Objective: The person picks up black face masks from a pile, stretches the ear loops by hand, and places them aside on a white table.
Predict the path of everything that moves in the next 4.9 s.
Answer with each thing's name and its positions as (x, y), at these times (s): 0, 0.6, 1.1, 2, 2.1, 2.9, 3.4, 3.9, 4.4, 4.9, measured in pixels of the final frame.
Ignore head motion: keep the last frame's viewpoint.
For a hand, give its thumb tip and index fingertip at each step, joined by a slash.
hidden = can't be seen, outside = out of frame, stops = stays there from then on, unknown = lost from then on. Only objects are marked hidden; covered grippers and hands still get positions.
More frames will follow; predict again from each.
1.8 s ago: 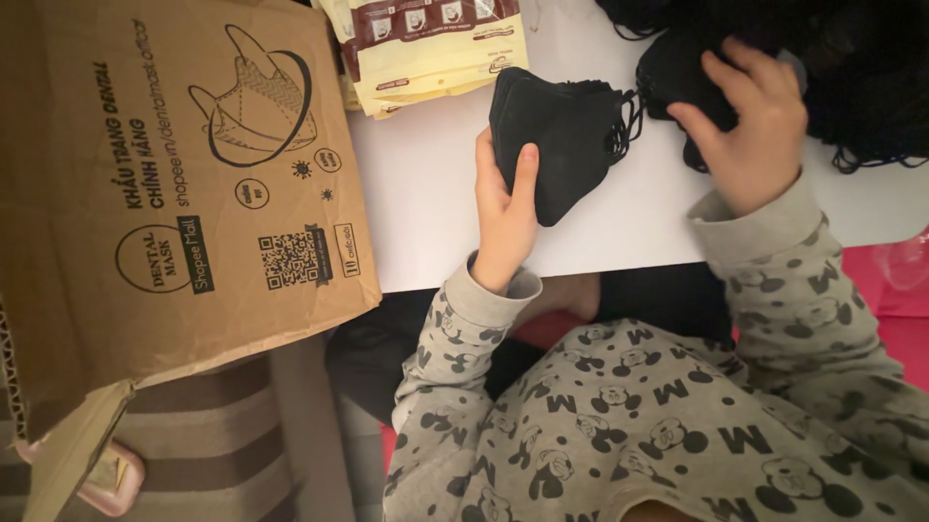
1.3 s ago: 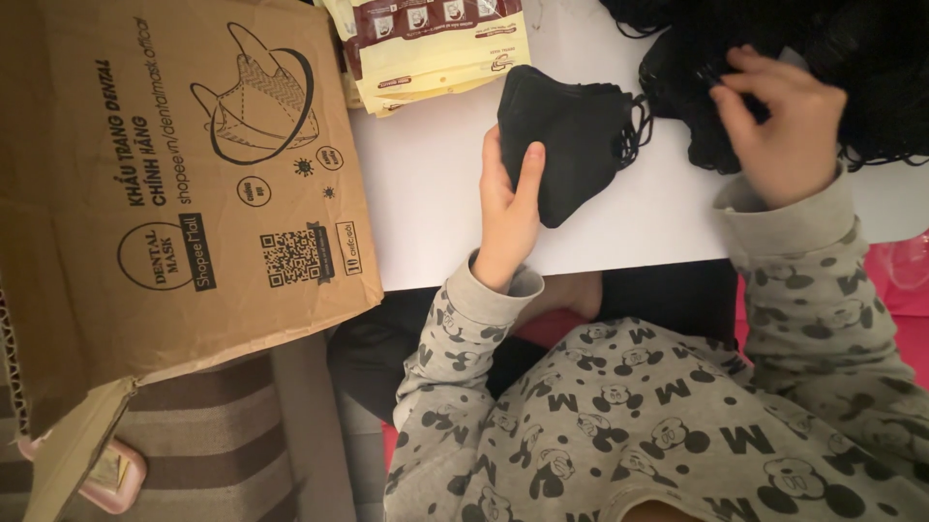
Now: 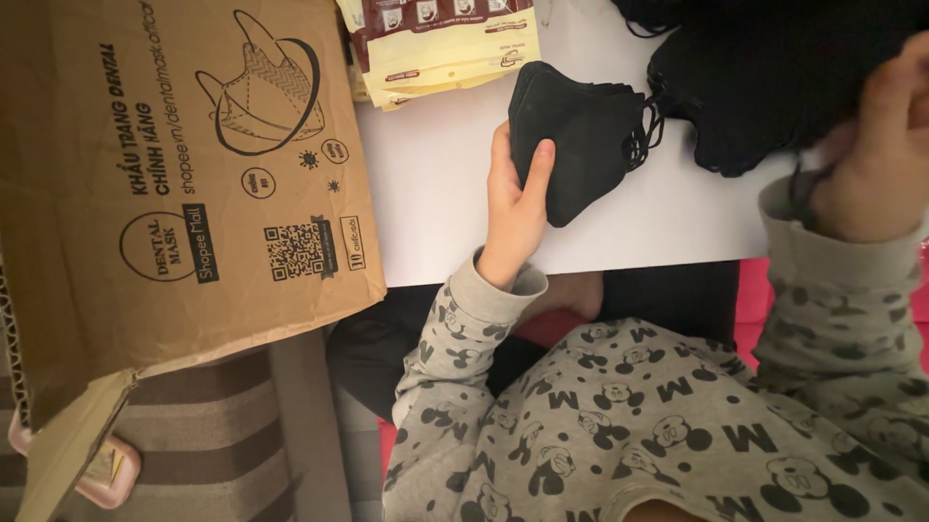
stack of black face masks: (576, 135) (537, 120) (572, 147) (562, 131) (558, 130) (563, 133) (562, 133) (562, 132) (567, 134) (543, 120)
black face mask: (827, 87) (580, 148) (572, 147) hidden hidden hidden hidden hidden hidden hidden
black face mask: hidden hidden hidden (698, 82) (698, 82) (699, 81) (699, 80) (703, 79) (812, 125) (588, 148)
left hand: (544, 143)/(535, 119) (536, 145)/(537, 113) (531, 148)/(544, 117) (529, 142)/(517, 113) (526, 141)/(515, 112) (528, 140)/(520, 113) (528, 140)/(522, 114) (529, 140)/(519, 113) (532, 141)/(524, 114) (544, 147)/(545, 117)
right hand: (877, 66)/(871, 59) (600, 114)/(597, 96) (568, 138)/(586, 101) (695, 96)/(748, 48) (697, 99)/(733, 64) (706, 98)/(717, 95) (692, 100)/(707, 92) (711, 94)/(720, 94) (845, 104)/(840, 103) (655, 103)/(604, 105)

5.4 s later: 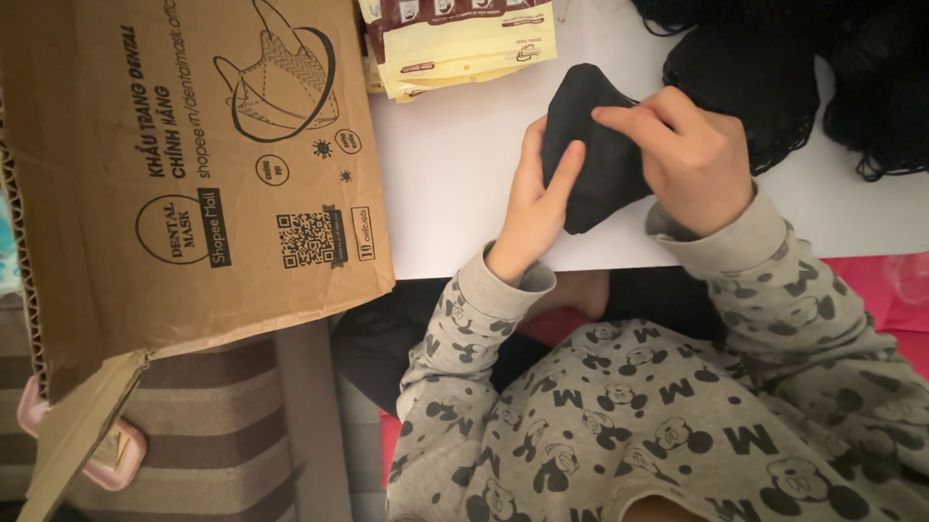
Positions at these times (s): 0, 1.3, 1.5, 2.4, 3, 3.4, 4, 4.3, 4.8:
stack of black face masks: (595, 145) (592, 143) (592, 140) (569, 122) (569, 121) (579, 125) (566, 126) (586, 142) (576, 134)
black face mask: hidden (754, 88) (754, 88) (720, 78) (724, 83) (880, 107) (595, 147) (588, 142) hidden
left hand: (574, 145)/(567, 115) (574, 147)/(570, 116) (565, 143)/(560, 115) (531, 134)/(520, 106) (533, 136)/(521, 106) (539, 136)/(531, 110) (542, 138)/(553, 112) (560, 141)/(559, 114) (561, 140)/(545, 105)
right hand: (661, 108)/(603, 108) (608, 153)/(580, 82) (572, 192)/(604, 76) (736, 83)/(734, 83) (728, 81)/(734, 82) (883, 99)/(869, 94) (631, 85)/(614, 81) (626, 91)/(603, 84) (580, 199)/(586, 60)

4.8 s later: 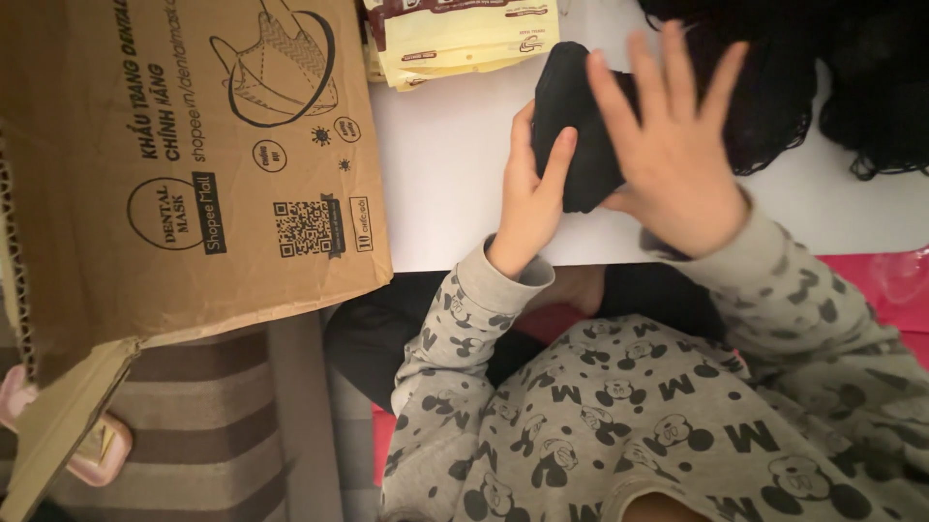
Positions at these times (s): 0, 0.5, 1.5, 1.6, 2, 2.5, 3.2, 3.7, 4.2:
stack of black face masks: (581, 128) (585, 129) (592, 120) (580, 118) (583, 118) (585, 119) (584, 119) (559, 112) (583, 128)
black face mask: hidden hidden hidden (722, 75) (722, 75) (722, 82) (738, 139) (595, 131) (587, 128)
left hand: (566, 134)/(550, 99) (560, 136)/(555, 101) (548, 130)/(537, 105) (540, 126)/(529, 105) (541, 127)/(530, 107) (543, 127)/(533, 104) (544, 128)/(533, 103) (550, 132)/(550, 102) (573, 140)/(553, 104)
right hand: (583, 194)/(594, 53) (586, 128)/(579, 59) (638, 172)/(693, 37) (692, 123)/(757, 18) (716, 98)/(745, 65) (748, 81)/(748, 84) (798, 68)/(791, 63) (641, 77)/(619, 78) (620, 95)/(606, 78)

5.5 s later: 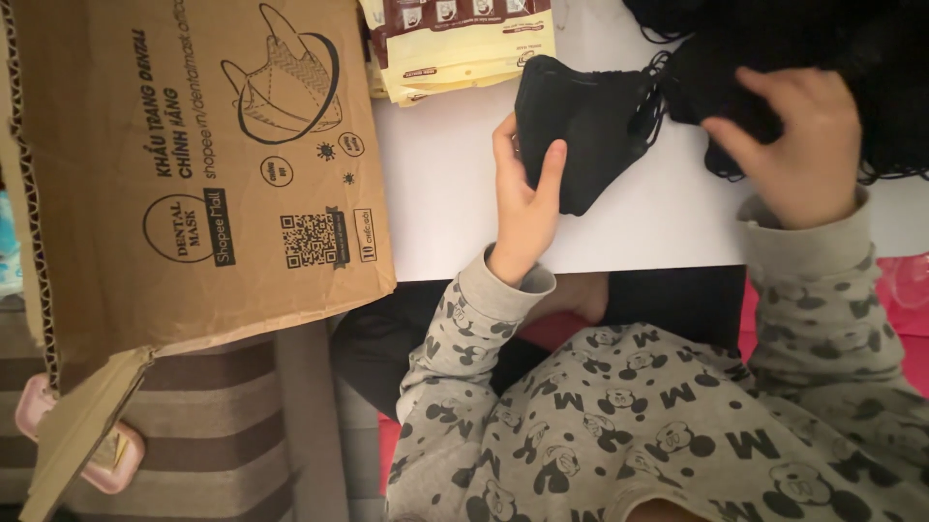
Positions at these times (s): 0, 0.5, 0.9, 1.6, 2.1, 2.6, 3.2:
stack of black face masks: (581, 128) (579, 125) (578, 126) (585, 130) (590, 142) (570, 128) (636, 186)
black face mask: (714, 84) (716, 86) (734, 92) (644, 169) (593, 145) hidden hidden
left hand: (555, 145)/(530, 111) (552, 144)/(523, 109) (552, 142)/(523, 109) (573, 153)/(552, 115) (548, 151)/(560, 117) (561, 152)/(535, 112) (605, 210)/(607, 163)
right hand: (709, 119)/(743, 76) (700, 107)/(732, 71) (783, 73)/(777, 74) (657, 113)/(676, 108) (611, 102)/(625, 104) (560, 199)/(594, 84) (629, 223)/(619, 126)

